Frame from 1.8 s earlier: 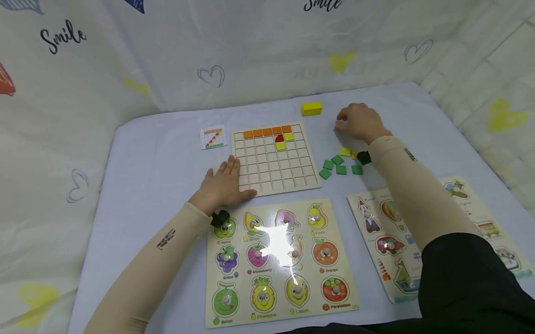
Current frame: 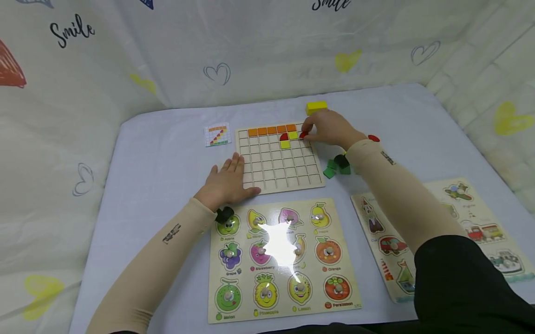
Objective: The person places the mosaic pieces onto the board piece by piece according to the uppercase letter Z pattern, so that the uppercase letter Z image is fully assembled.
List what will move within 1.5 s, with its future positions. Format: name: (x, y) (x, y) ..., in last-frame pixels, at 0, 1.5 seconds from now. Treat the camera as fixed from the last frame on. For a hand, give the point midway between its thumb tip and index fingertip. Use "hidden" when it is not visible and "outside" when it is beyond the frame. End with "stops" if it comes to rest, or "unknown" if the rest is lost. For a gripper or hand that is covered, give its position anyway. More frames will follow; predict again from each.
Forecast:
red quarter-circle tile: (303, 135) (275, 146)
right hand: (311, 137) (296, 143)

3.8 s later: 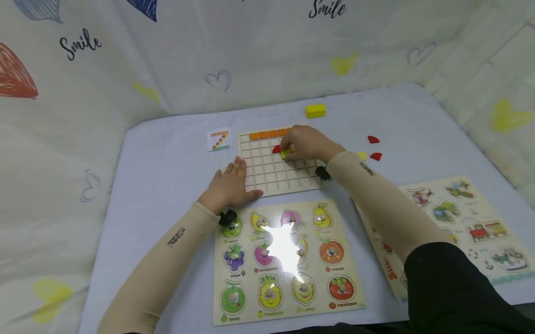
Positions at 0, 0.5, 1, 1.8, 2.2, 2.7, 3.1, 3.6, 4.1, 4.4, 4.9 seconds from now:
red quarter-circle tile: (373, 140) (373, 140) (373, 140) (373, 140) (373, 140) (374, 138) (378, 135) (362, 136) (328, 138) (309, 137) (278, 146)
right hand: (290, 157) (282, 159) (281, 159) (340, 147) (367, 143) (381, 140) (388, 139) (371, 137) (337, 137) (318, 137) (286, 147)

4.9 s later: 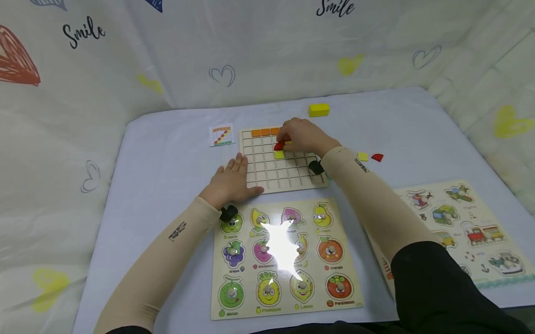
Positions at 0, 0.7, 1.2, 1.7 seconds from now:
red quarter-circle tile: (281, 144) (269, 156) stops
right hand: (289, 146) (276, 157) (276, 157) (300, 153)

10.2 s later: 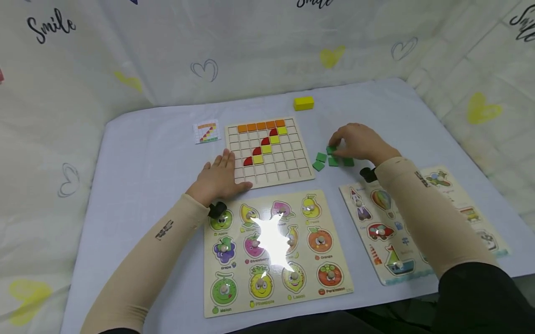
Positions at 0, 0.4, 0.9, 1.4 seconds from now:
green square tile: (331, 149) (301, 153) (257, 166) (249, 169)
right hand: (339, 151) (308, 154) (263, 167) (254, 170)

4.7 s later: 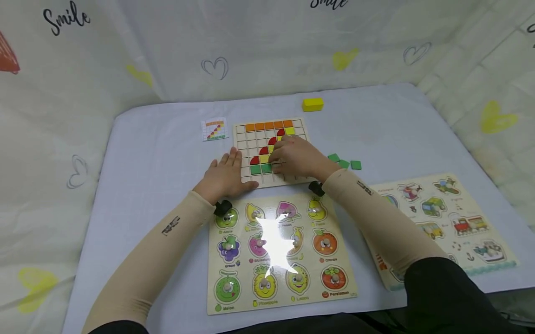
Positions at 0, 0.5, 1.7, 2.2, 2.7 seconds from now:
green square tile: (334, 158) hidden (298, 164) (278, 166) (277, 168)
right hand: (279, 168) (319, 160) (304, 166) (283, 170) (291, 167)

